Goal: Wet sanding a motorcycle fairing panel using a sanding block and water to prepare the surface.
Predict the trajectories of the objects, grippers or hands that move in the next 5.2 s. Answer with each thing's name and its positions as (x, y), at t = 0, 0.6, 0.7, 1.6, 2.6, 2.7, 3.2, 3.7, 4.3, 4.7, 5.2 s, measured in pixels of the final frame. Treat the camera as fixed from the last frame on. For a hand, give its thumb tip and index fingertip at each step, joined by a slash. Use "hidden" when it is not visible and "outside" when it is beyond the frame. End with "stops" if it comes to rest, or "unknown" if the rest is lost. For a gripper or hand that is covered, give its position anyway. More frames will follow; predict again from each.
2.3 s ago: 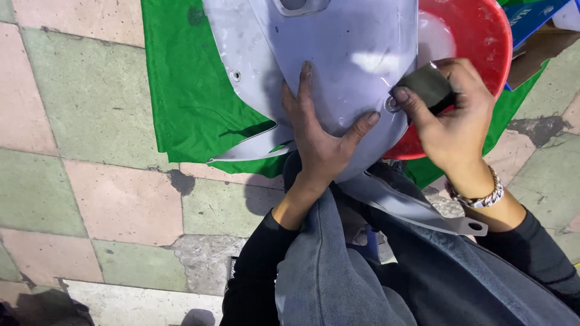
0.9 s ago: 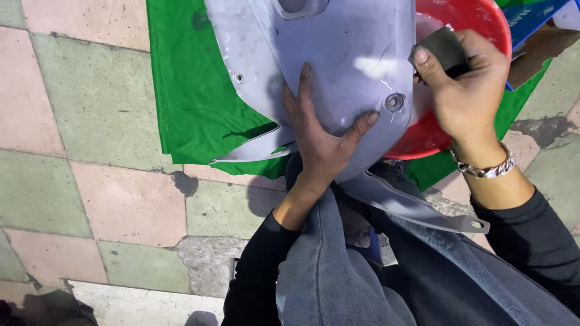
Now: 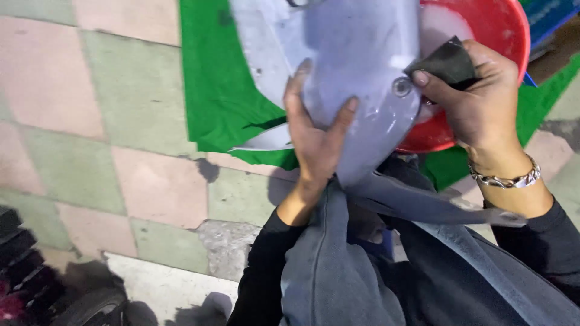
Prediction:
grey motorcycle fairing panel: (361, 53) (362, 62) (357, 53) (381, 30) (410, 9) (406, 13) outside (400, 2) stops
dark folded sandpaper: (446, 65) (440, 40) (435, 42) (533, 47) (463, 81) (448, 95) (434, 76) (425, 84) (438, 69) (446, 62) (448, 67)
left hand: (354, 100)/(305, 65) (393, 155)/(341, 78) (388, 149)/(335, 78) (386, 148)/(331, 86) (397, 139)/(342, 88) (402, 141)/(344, 94) (399, 128)/(340, 84) stops
right hand: (410, 74)/(424, 73) (415, 43)/(425, 33) (415, 45)/(421, 37) (503, 75)/(516, 48) (433, 93)/(454, 78) (420, 101)/(437, 86) (419, 69)/(434, 64) (404, 80)/(427, 79) (416, 68)/(432, 64) (435, 53)/(441, 58) (427, 60)/(452, 61)

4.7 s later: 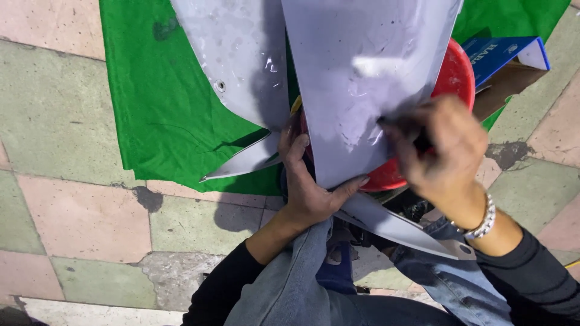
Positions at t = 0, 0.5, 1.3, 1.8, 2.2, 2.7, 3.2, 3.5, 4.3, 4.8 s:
dark folded sandpaper: (403, 127) (405, 129) (377, 147) (402, 111) (397, 121) (383, 134) (409, 95) (405, 100) (412, 96) (369, 136)
right hand: (393, 117)/(399, 122) (387, 120)/(409, 125) (366, 141)/(378, 139) (381, 104)/(404, 104) (374, 110)/(390, 115) (364, 122)/(380, 139) (386, 92)/(414, 92) (379, 96)/(393, 96) (388, 89)/(411, 86) (351, 130)/(373, 132)

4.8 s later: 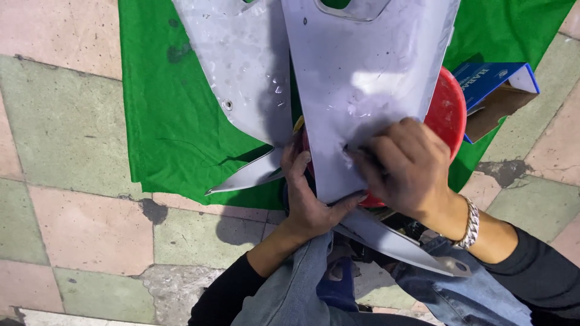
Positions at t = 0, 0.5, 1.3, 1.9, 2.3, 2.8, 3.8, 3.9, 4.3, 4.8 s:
dark folded sandpaper: (367, 154) (402, 128) (404, 136) (413, 125) (392, 141) (408, 129) (423, 128) (422, 128) (408, 137) (406, 136)
right hand: (351, 148)/(371, 150) (381, 117)/(388, 120) (386, 125)/(394, 128) (391, 114)/(409, 124) (369, 133)/(384, 133) (387, 117)/(394, 122) (404, 123)/(426, 131) (405, 123)/(422, 131) (387, 141)/(414, 139) (382, 142)/(402, 134)

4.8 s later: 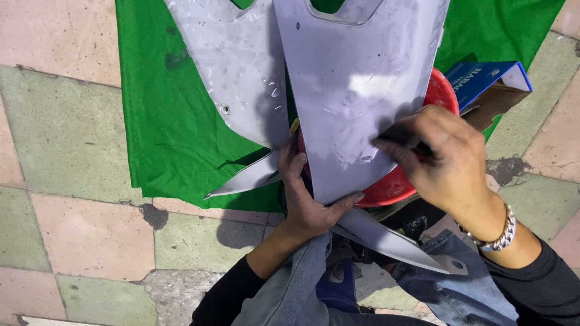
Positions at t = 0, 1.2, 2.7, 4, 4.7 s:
grey motorcycle fairing panel: (355, 84) (353, 89) (353, 111) (356, 101) (347, 107)
dark folded sandpaper: (399, 138) (459, 106) (415, 160) (406, 135) (406, 159)
left hand: (357, 196)/(303, 155) (357, 197)/(303, 156) (368, 201)/(298, 144) (365, 198)/(298, 145) (363, 199)/(296, 145)
right hand: (375, 144)/(394, 136) (424, 102)/(452, 110) (391, 150)/(414, 160) (386, 131)/(407, 133) (383, 151)/(402, 143)

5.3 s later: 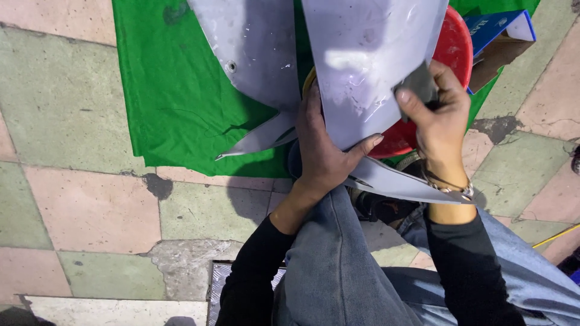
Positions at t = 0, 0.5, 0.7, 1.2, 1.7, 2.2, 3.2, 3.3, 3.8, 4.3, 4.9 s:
grey motorcycle fairing panel: (368, 42) (367, 42) (366, 42) (367, 41) (367, 42) (366, 42) (368, 43) (366, 43) (369, 43) (379, 57) (360, 80)
dark folded sandpaper: (417, 88) (412, 96) (410, 78) (414, 97) (408, 96) (407, 98) (390, 111) (405, 101) (390, 111) (403, 101) (399, 88)
left hand: (379, 141)/(315, 88) (377, 141)/(313, 89) (378, 140)/(313, 89) (377, 141)/(314, 89) (378, 141)/(313, 89) (376, 141)/(314, 90) (376, 140)/(315, 89) (378, 142)/(314, 87) (379, 138)/(315, 88) (383, 142)/(323, 89) (360, 130)/(314, 92)
right hand: (398, 94)/(412, 68) (394, 96)/(409, 65) (395, 76)/(413, 83) (397, 102)/(408, 79) (389, 100)/(407, 98) (389, 101)/(404, 99) (372, 122)/(412, 65) (391, 99)/(411, 79) (372, 123)/(417, 59) (383, 147)/(394, 108) (385, 141)/(396, 92)

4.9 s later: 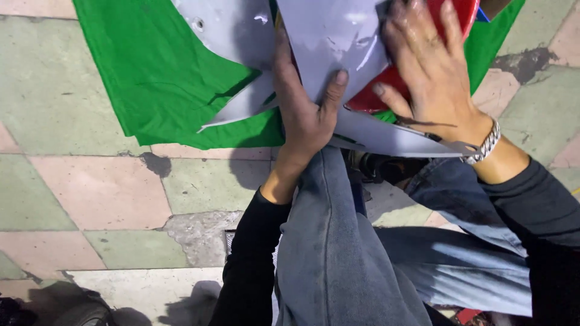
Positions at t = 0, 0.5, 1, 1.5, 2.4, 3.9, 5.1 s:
grey motorcycle fairing panel: (333, 11) outside outside outside stops
dark folded sandpaper: (388, 16) (364, 55) (388, 40) (393, 35) (388, 43) (374, 60) (400, 30)
right hand: (374, 88)/(386, 24) (359, 106)/(351, 78) (367, 104)/(370, 61) (379, 99)/(379, 47) (381, 96)/(373, 59) (378, 96)/(361, 84) (369, 107)/(390, 46)

